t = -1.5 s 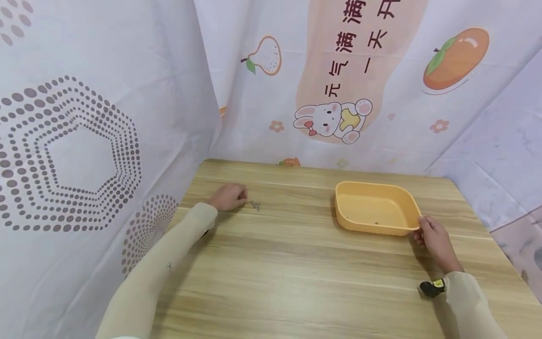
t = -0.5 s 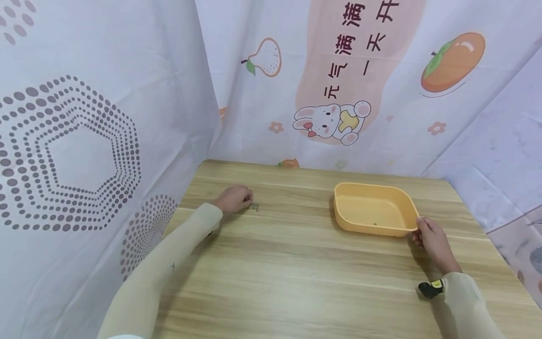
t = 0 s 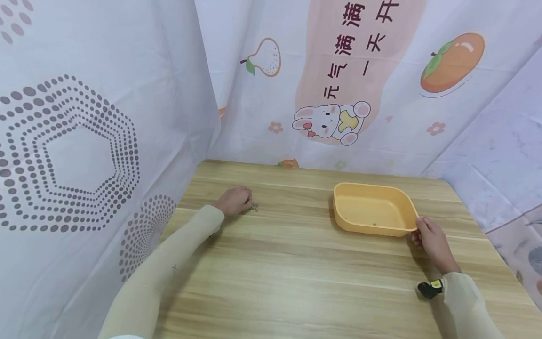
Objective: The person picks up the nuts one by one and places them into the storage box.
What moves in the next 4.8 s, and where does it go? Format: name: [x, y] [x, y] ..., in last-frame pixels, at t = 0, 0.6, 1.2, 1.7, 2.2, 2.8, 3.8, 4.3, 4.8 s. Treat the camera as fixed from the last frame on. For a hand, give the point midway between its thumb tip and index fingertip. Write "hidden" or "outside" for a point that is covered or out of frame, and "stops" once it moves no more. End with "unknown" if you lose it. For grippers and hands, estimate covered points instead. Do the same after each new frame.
small metal nut: hidden hidden [253, 197] [253, 198] [256, 198] [260, 199] [272, 197] [278, 196] [284, 196]
left hand: [245, 203] [248, 203] [250, 200] [250, 200] [253, 199] [258, 199] [270, 198] [276, 198] [281, 198]

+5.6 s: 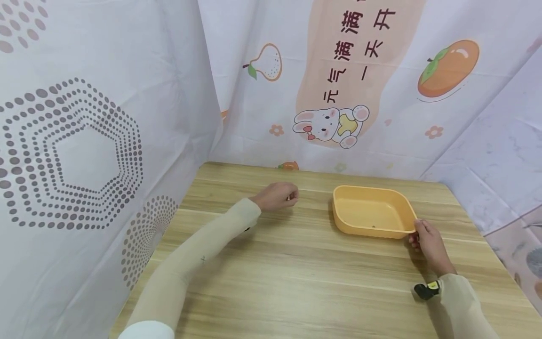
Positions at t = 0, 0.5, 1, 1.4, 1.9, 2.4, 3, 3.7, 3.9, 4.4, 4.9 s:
small metal nut: [296, 200] [301, 201] [309, 200] [313, 201] [319, 204] [329, 206] [335, 207] [342, 212] [343, 214] [341, 216] [370, 213]
left hand: [293, 201] [297, 202] [306, 203] [309, 204] [318, 206] [327, 208] [334, 209] [341, 215] stops

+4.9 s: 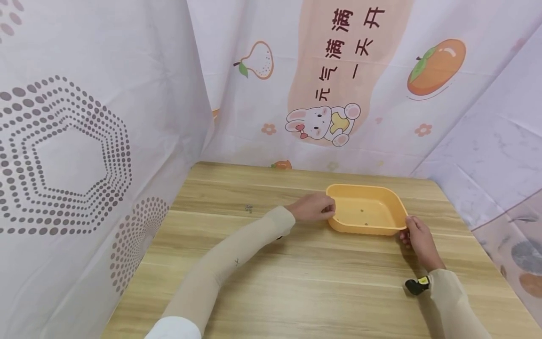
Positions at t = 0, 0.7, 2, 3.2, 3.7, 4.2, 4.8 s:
left hand: [331, 215] [311, 211] [269, 208] [241, 207] [238, 208] [245, 213] [246, 214]

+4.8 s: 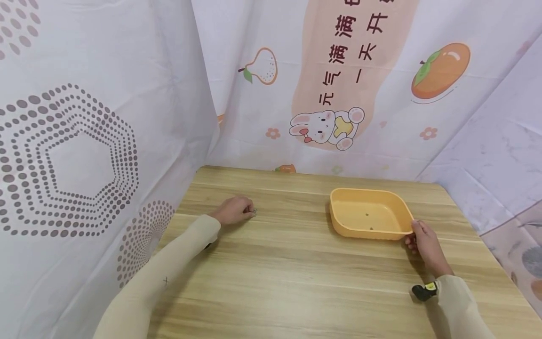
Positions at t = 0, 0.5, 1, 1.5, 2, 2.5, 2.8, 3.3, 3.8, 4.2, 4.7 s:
small metal nut: hidden hidden hidden hidden hidden [251, 211] [254, 210] [256, 208] [258, 208] [262, 207] [265, 207]
left hand: [250, 217] [249, 217] [247, 216] [247, 216] [245, 217] [247, 215] [250, 212] [252, 210] [256, 209] [259, 209] [262, 209]

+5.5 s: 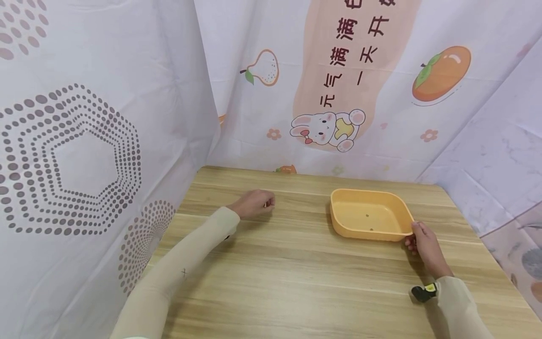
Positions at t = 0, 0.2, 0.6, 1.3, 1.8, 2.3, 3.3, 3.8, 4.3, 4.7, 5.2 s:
small metal nut: [273, 206] [275, 206] [280, 206] [289, 206] [295, 208] [301, 209] [313, 209] [318, 207] [327, 208] [334, 211] [340, 215]
left hand: [271, 209] [272, 209] [277, 208] [286, 209] [292, 210] [299, 210] [312, 211] [316, 208] [325, 210] [333, 211] [339, 217]

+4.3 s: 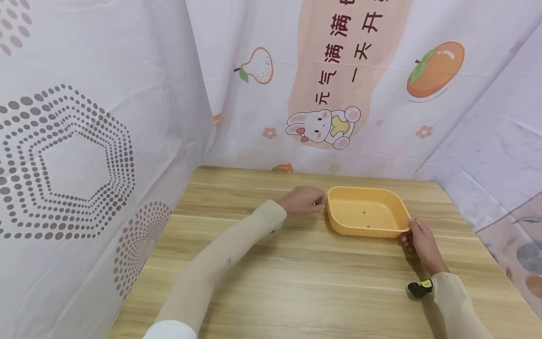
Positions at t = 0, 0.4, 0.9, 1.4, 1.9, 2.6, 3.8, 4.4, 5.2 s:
small metal nut: [324, 206] [330, 208] [336, 213] stops
left hand: [322, 208] [329, 209] [335, 215] [338, 220] [337, 220] [325, 216] [271, 208] [253, 214] [251, 219]

